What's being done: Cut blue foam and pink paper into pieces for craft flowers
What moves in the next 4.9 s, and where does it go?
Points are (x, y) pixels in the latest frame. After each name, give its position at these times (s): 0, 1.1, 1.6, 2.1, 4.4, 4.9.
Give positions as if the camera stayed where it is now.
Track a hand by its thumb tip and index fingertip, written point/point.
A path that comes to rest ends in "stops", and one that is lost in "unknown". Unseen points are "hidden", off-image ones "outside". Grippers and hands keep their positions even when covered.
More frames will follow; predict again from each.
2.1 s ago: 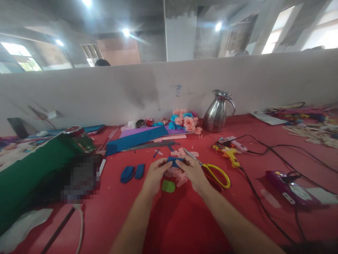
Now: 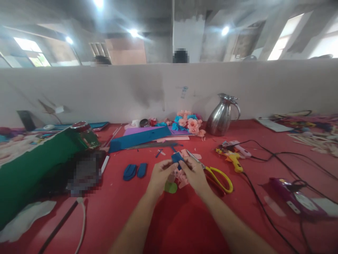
folded blue foam piece: (177, 159) (176, 161) (176, 163) (133, 151) (166, 161) (165, 162)
scissors with yellow and red handles: (210, 174) (210, 174) (210, 174) (210, 174) hidden (191, 189)
left hand: (177, 163)/(178, 164) (177, 165)/(172, 153) (177, 164)/(175, 164) (134, 150)/(134, 153) (169, 161)/(163, 166) (168, 162)/(162, 166)
right hand: (180, 161)/(180, 164) (179, 164)/(180, 162) (170, 175)/(170, 164) (182, 165)/(179, 170) unknown

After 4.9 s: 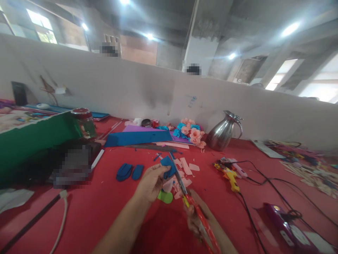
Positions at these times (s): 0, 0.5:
right hand: (179, 197)/(174, 191) (188, 211)/(182, 193)

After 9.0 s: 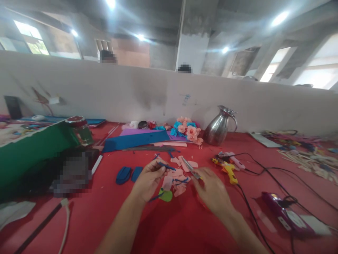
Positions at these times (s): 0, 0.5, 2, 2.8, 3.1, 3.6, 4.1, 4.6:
folded blue foam piece: (164, 166) (173, 166) (175, 169) (175, 168) (175, 168) (175, 167) (174, 167) (173, 168)
scissors with yellow and red handles: (196, 176) (209, 183) stops
left hand: (168, 169)/(164, 165) (173, 171)/(169, 165) (174, 170)/(172, 171) (174, 168)/(173, 168) (174, 168)/(173, 169) (174, 169)/(173, 170) (175, 169)/(171, 170) (174, 170)/(169, 170)
right hand: (194, 179)/(190, 175) (178, 167)/(177, 169) (178, 170)/(178, 172) (178, 171)/(179, 168) (178, 172)/(179, 168) (172, 174)/(170, 180) (175, 173)/(174, 182) (173, 177)/(168, 174)

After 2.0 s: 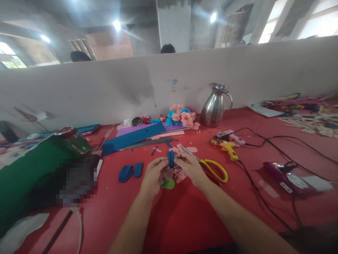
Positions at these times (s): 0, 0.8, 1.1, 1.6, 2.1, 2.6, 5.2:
folded blue foam piece: (171, 159) (171, 159) (171, 159) (171, 157) (170, 158) (169, 159) (158, 156)
left hand: (170, 161)/(169, 162) (169, 159)/(169, 159) (168, 159)/(169, 159) (169, 160)/(170, 161) (171, 160)/(168, 161) (170, 161)/(166, 161) (159, 158)/(155, 157)
right hand: (174, 160)/(174, 162) (173, 161)/(175, 157) (174, 162)/(175, 157) (168, 165)/(168, 170) (172, 163)/(173, 171) (170, 167)/(166, 165) unknown

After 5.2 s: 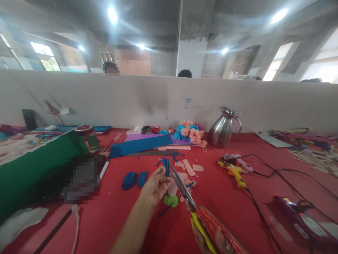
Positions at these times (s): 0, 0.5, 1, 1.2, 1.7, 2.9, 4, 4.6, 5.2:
folded blue foam piece: (166, 167) (169, 168) (168, 168) (168, 167) (174, 169) (155, 178) (156, 178) (158, 182) (156, 186)
scissors with yellow and red handles: hidden (193, 209) (201, 199) (211, 189) (221, 193) stops
wide stack of blue foam petals: (129, 181) (129, 181) (129, 181) (129, 181) (129, 181) (129, 181) (131, 182) (133, 190) (137, 196)
narrow stack of blue foam petals: (142, 179) (142, 179) (142, 179) (142, 179) (142, 179) hidden (143, 179) (146, 185) (150, 192)
green petal-shaped piece: (171, 200) (171, 200) (171, 200) (171, 200) (171, 200) (171, 200) (174, 193) (175, 185) (173, 183)
pile of pink paper scraps: (184, 179) (184, 179) (184, 179) (184, 179) (184, 179) (184, 179) (183, 180) (184, 173) (184, 171)
left hand: (166, 169)/(163, 167) (168, 171)/(166, 168) (166, 171)/(164, 168) (165, 170)/(162, 167) (172, 173)/(169, 170) (152, 182)/(153, 182) (156, 181)/(155, 171) (160, 186)/(156, 175) (149, 182)/(148, 170)

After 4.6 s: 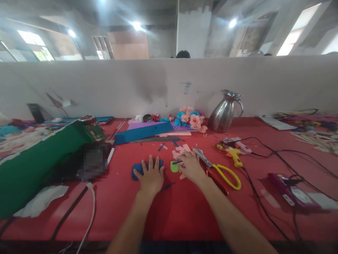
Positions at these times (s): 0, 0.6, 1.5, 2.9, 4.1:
folded blue foam piece: (160, 164) (157, 168) (171, 180) stops
wide stack of blue foam petals: (137, 171) (142, 176) (148, 184) stops
narrow stack of blue foam petals: (148, 167) (152, 173) (159, 182) stops
pile of pink paper scraps: (183, 155) (183, 154) (182, 164) (181, 155) (180, 157)
left hand: (161, 167)/(158, 159) (151, 164)/(150, 154) (172, 189)/(171, 173) (149, 151)/(151, 149) (170, 145)/(173, 145)
right hand: (181, 165)/(176, 160) (168, 187)/(168, 182) (178, 155)/(177, 156) (189, 156)/(183, 152) (185, 153)/(184, 155)

